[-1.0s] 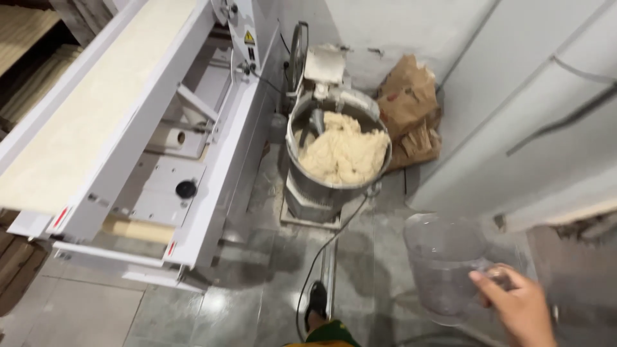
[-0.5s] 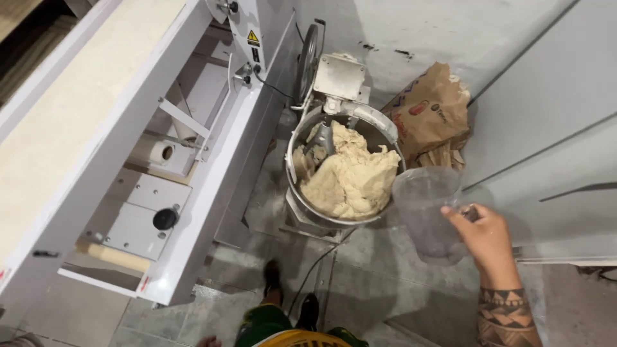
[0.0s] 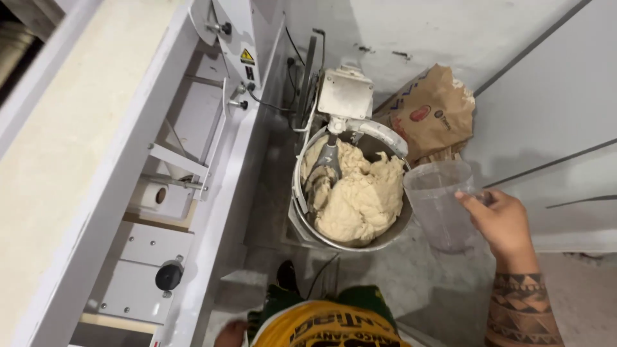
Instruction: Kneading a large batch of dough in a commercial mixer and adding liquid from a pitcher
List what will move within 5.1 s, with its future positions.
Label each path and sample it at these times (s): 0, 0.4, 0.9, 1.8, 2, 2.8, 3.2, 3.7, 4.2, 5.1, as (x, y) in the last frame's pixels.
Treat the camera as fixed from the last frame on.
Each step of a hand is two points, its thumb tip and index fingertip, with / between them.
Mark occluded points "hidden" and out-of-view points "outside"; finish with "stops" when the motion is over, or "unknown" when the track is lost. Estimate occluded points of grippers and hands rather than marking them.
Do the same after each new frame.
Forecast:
clear plastic pitcher: (443, 206) (414, 184) (429, 188) (420, 193) (428, 208) (404, 227) (408, 229) (440, 242) (418, 246) (404, 248)
right hand: (459, 195)/(486, 217) (423, 168)/(452, 183) (441, 167)/(454, 184) (436, 182)/(462, 201) (442, 193)/(460, 213) (412, 218)/(441, 234) (422, 221)/(440, 234) (454, 226)/(461, 249) (424, 229)/(437, 247) (422, 255)/(432, 270)

